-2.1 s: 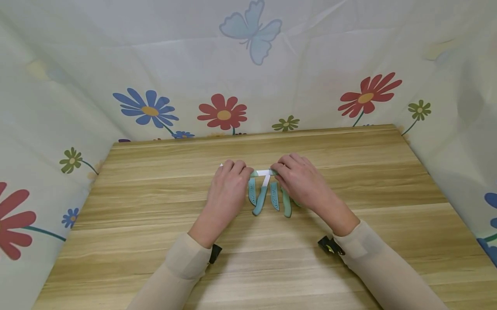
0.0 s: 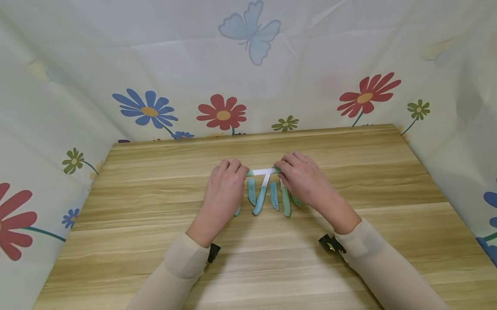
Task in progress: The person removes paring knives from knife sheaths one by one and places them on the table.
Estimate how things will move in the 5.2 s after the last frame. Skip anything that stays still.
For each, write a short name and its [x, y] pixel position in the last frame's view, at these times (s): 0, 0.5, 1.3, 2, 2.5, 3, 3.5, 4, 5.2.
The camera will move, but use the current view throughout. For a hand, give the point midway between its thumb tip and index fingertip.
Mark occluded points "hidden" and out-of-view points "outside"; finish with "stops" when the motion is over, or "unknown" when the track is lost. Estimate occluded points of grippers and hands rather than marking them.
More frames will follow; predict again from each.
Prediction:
green-handled paring knife: [252, 173] [251, 173] [246, 171] [238, 166] [224, 165] [210, 167] [195, 168] [188, 170] [191, 178]
green knife sheath: [276, 171] [277, 170] [280, 168] [278, 170] [266, 171] [243, 171] [225, 177] [208, 182] [202, 192]
left hand: [239, 173] [238, 174] [234, 172] [228, 171] [217, 171] [204, 172] [190, 174] [182, 177] [184, 187]
right hand: [271, 171] [273, 170] [275, 169] [269, 172] [255, 172] [235, 170] [215, 168] [202, 173] [201, 182]

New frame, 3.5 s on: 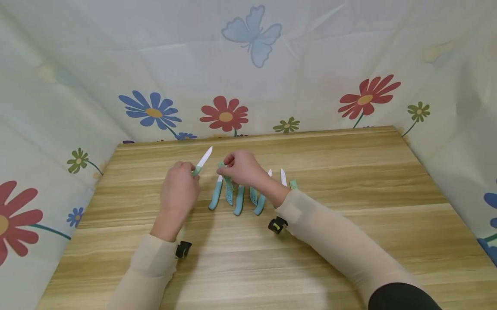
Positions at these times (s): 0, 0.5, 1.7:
green-handled paring knife: [198, 168] [190, 170] [194, 178]
green knife sheath: [227, 177] [211, 181] [204, 192]
left hand: [193, 174] [185, 177] [187, 186]
right hand: [218, 168] [205, 173] [203, 182]

